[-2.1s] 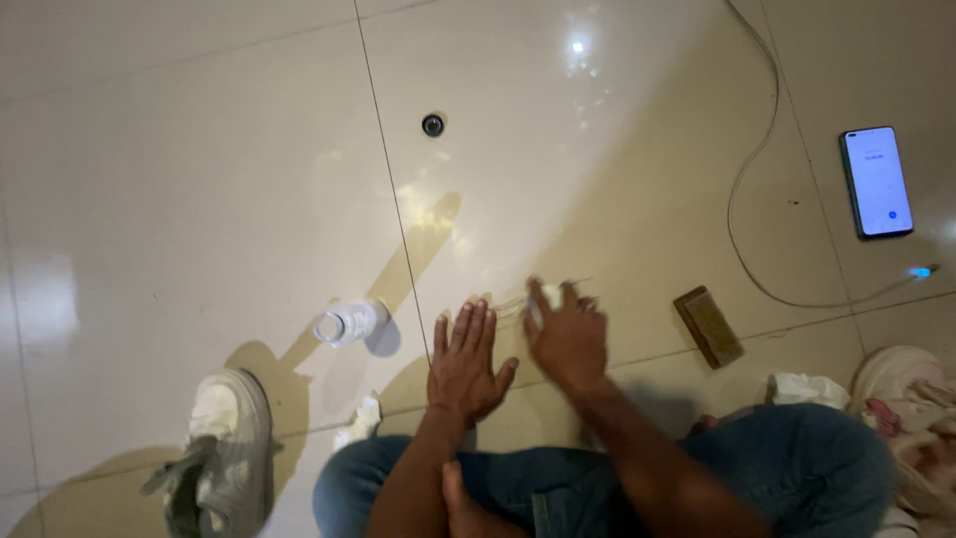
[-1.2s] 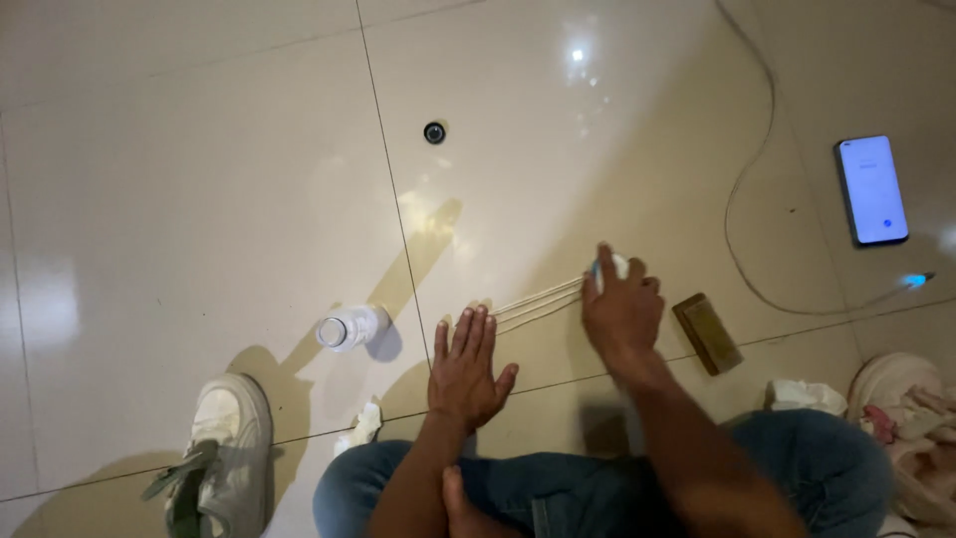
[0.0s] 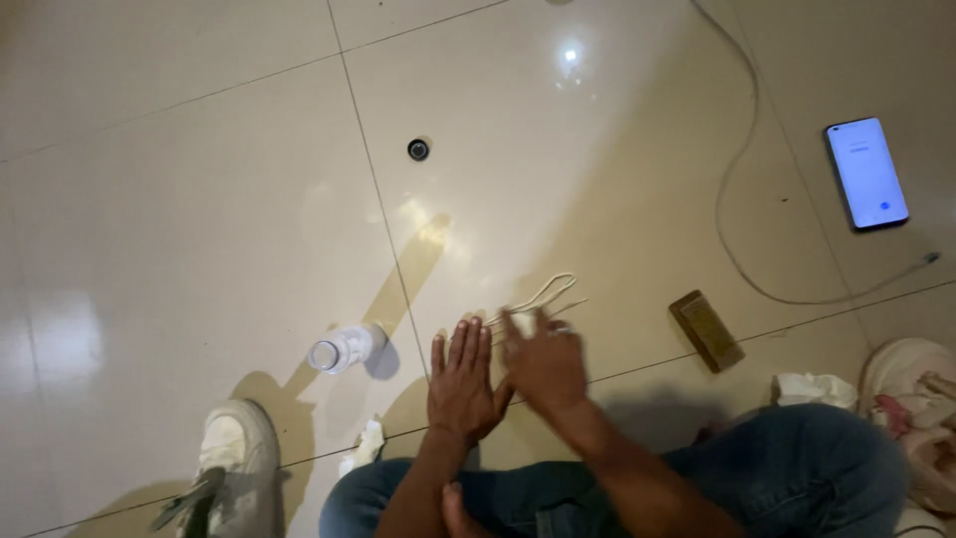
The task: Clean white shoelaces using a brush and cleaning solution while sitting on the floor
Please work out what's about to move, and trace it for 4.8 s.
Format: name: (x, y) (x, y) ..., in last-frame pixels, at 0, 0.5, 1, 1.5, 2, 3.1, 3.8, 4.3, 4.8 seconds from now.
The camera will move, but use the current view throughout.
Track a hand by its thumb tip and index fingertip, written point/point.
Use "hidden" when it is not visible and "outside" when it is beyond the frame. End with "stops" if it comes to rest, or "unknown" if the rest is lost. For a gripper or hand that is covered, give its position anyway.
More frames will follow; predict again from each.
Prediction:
blue and white scrub brush: (527, 329) (550, 294) (588, 278) (511, 312) (596, 278) (548, 298) (630, 347) (632, 359) (632, 359)
white shoelace: (541, 299) (506, 321) (526, 316) (550, 300) (528, 313) (509, 323) (522, 319) (508, 321) (511, 325)
left hand: (516, 381)/(487, 331) (518, 379)/(488, 330) (514, 376)/(487, 328) (512, 376)/(484, 325) (515, 376)/(487, 328) (513, 379)/(486, 331) (493, 376)/(464, 326) (469, 360)/(470, 336) (464, 360)/(470, 352)
right hand: (503, 352)/(503, 314) (513, 296)/(535, 268) (564, 279)/(578, 249) (483, 322)/(490, 286) (576, 277)/(594, 241) (527, 308)/(532, 274) (592, 336)/(617, 298) (569, 317)/(545, 295) (563, 314)/(560, 303)

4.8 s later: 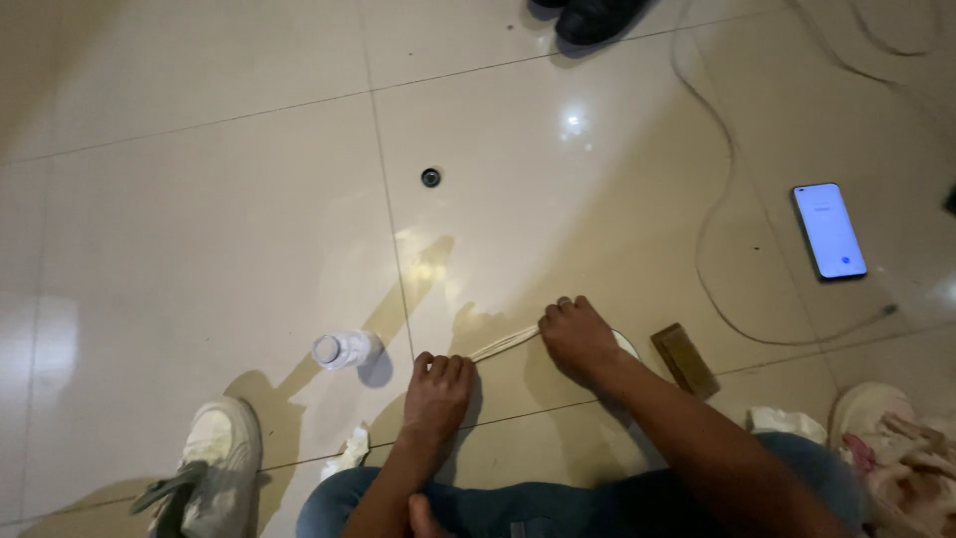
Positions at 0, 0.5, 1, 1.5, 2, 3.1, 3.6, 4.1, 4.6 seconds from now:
white shoelace: (505, 344) (508, 344) (513, 342) (523, 338) (521, 338) (526, 328) (519, 334) stops
left hand: (458, 373)/(464, 366) (463, 373)/(464, 371) (458, 371)/(458, 365) (481, 382)/(480, 352) (473, 359)/(473, 346) (463, 362)/(475, 352) (462, 359)/(464, 354) (462, 350)/(459, 347) (475, 361)/(473, 351)
right hand: (555, 337)/(552, 327) (559, 334)/(562, 332) (556, 325)/(562, 328) (571, 320)/(572, 325) (570, 322)/(571, 319) (579, 320)/(583, 312) (576, 303)/(571, 299) (559, 318)/(562, 313) (558, 308)/(567, 315)

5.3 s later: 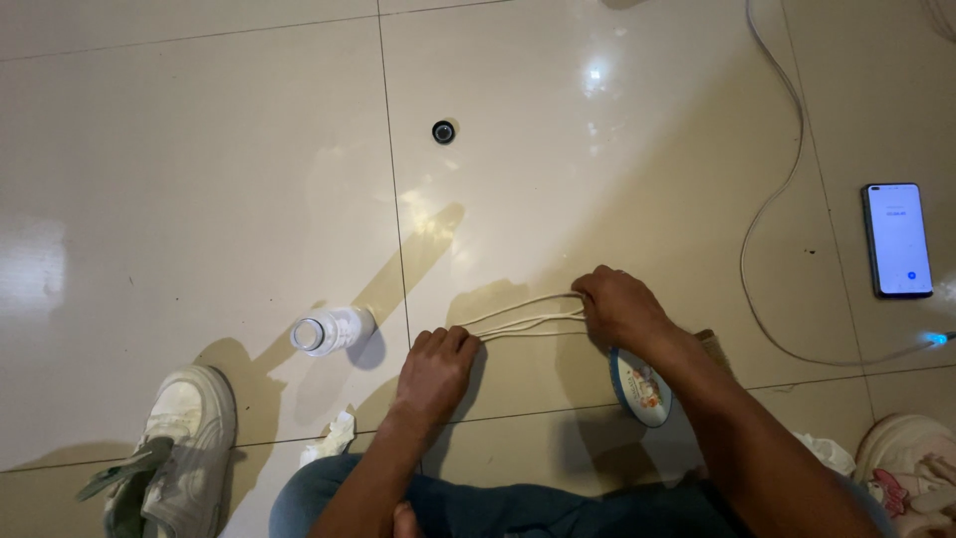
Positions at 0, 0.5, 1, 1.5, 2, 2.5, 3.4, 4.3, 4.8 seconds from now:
blue and white scrub brush: (641, 384) (641, 384) (631, 357) (649, 394) (613, 426) (575, 512) (504, 508) (578, 456) (603, 520)
small white plastic bottle: (333, 330) (333, 330) (333, 330) (333, 330) (326, 329) (379, 473) (423, 482) (376, 388) (377, 392)
left hand: (468, 350)/(472, 351) (465, 356)/(467, 357) (465, 335)/(463, 327) (279, 404)/(307, 406) (362, 333)/(327, 315) (408, 476)/(379, 418) (428, 476)/(413, 418) (409, 370)/(382, 342) (652, 430)/(577, 403)
right hand: (589, 295)/(577, 297) (592, 295)/(587, 290) (604, 369)/(639, 325) (656, 388)/(652, 337) (637, 375)/(583, 361) (602, 446)/(542, 422) (534, 453)/(480, 411) (617, 416)/(564, 395) (673, 491)/(588, 458)

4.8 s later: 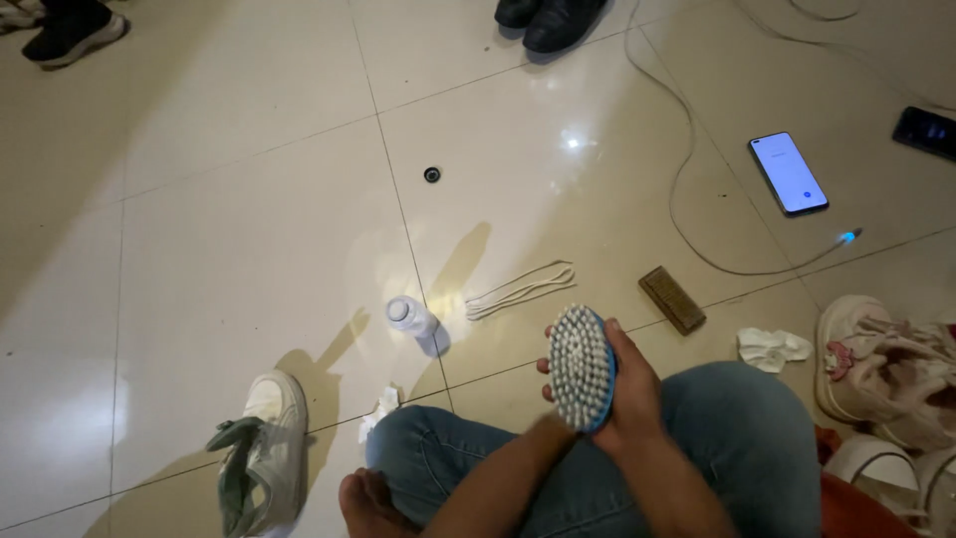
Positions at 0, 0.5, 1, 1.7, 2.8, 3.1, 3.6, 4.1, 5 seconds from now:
blue and white scrub brush: (581, 368) (596, 377) (587, 342) (580, 327) (540, 325) stops
small white plastic bottle: (412, 318) (412, 318) (412, 318) (408, 319) (477, 296) (478, 291) (482, 285) (482, 279) (478, 273)
left hand: (626, 334)/(570, 337) (608, 395)/(586, 378) (457, 364)/(460, 390) (434, 316)/(379, 313) (480, 314)/(467, 279) (475, 304)/(469, 271) (470, 290)/(473, 264) (466, 285)/(477, 259) (463, 276)/(481, 256)
right hand: (615, 323)/(561, 328) (627, 327)/(574, 327) (608, 304)/(571, 302) (591, 287)/(561, 296) (541, 282)/(508, 287) stops

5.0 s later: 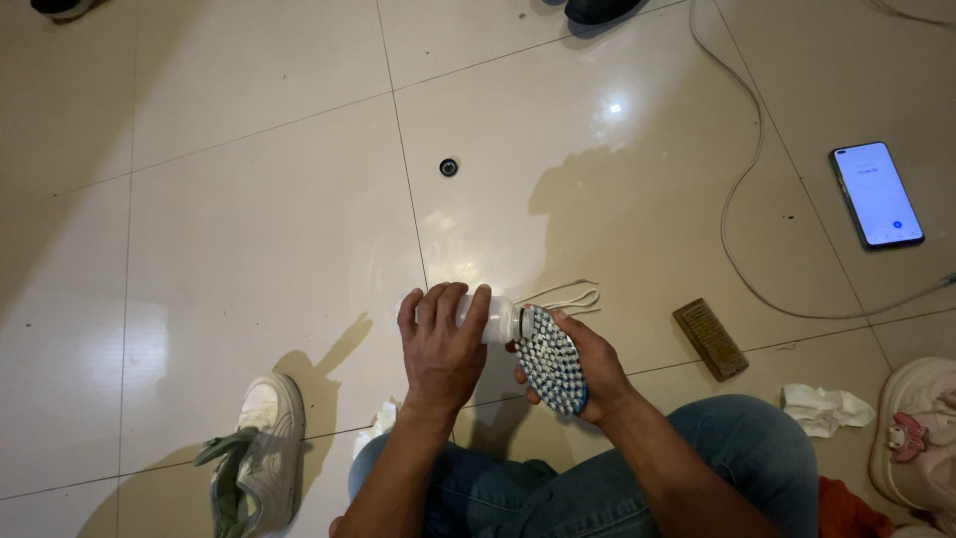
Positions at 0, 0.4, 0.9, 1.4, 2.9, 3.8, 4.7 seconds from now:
blue and white scrub brush: (550, 360) (550, 359) (549, 358) (549, 358) (552, 357) (561, 350) (598, 322)
small white plastic bottle: (478, 318) (472, 317) (472, 315) (470, 314) (470, 315) (453, 305) (381, 320)
left hand: (465, 306)/(486, 289) (467, 303)/(486, 289) (467, 302)/(488, 288) (468, 299)/(489, 285) (473, 301)/(497, 287) (476, 309)/(433, 274) (451, 372)/(420, 378)
right hand: (554, 316)/(518, 309) (554, 314)/(519, 309) (555, 314)/(519, 309) (554, 313)/(518, 307) (556, 310)/(521, 306) (570, 303)/(527, 315) (612, 283)/(576, 286)

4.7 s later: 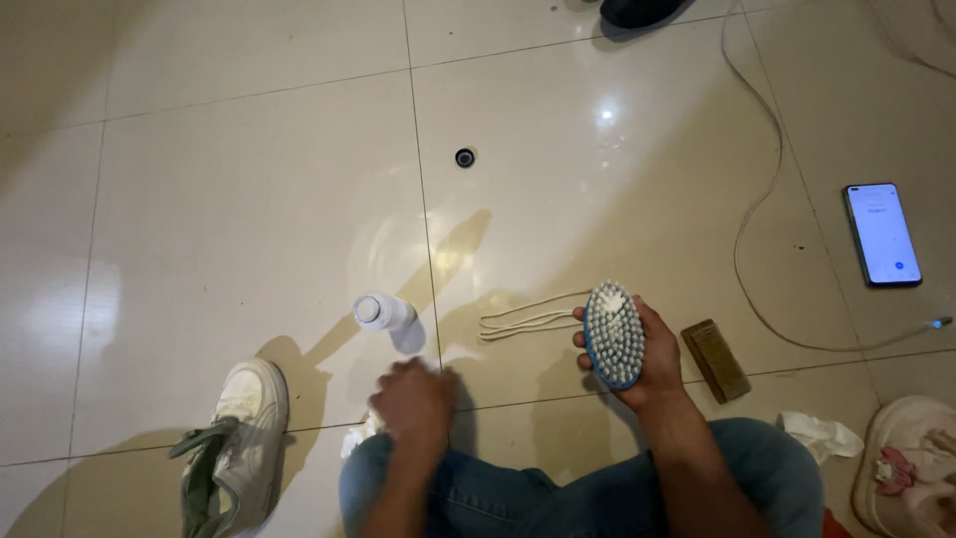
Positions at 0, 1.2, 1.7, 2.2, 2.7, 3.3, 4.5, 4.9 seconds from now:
blue and white scrub brush: (614, 335) (536, 321) (558, 315) (573, 311) (564, 314) (625, 311) (629, 311) (542, 319)
white shoelace: (535, 317) (569, 305) (556, 310) (545, 309) (586, 302) (554, 311) (555, 310) (588, 306)
left hand: (449, 370)/(414, 374) (505, 335)/(501, 329) (532, 355)/(518, 325) (511, 305)/(505, 289) (539, 327)/(532, 300) (520, 341)/(512, 314) (506, 328)/(508, 309) (518, 338)/(511, 302)
right hand: (633, 296)/(594, 295) (517, 331)/(522, 295) (541, 317)/(552, 283) (553, 311)/(565, 281) (546, 311)/(557, 278) (619, 279)/(648, 270) (618, 285)/(656, 272) (517, 323)/(532, 289)

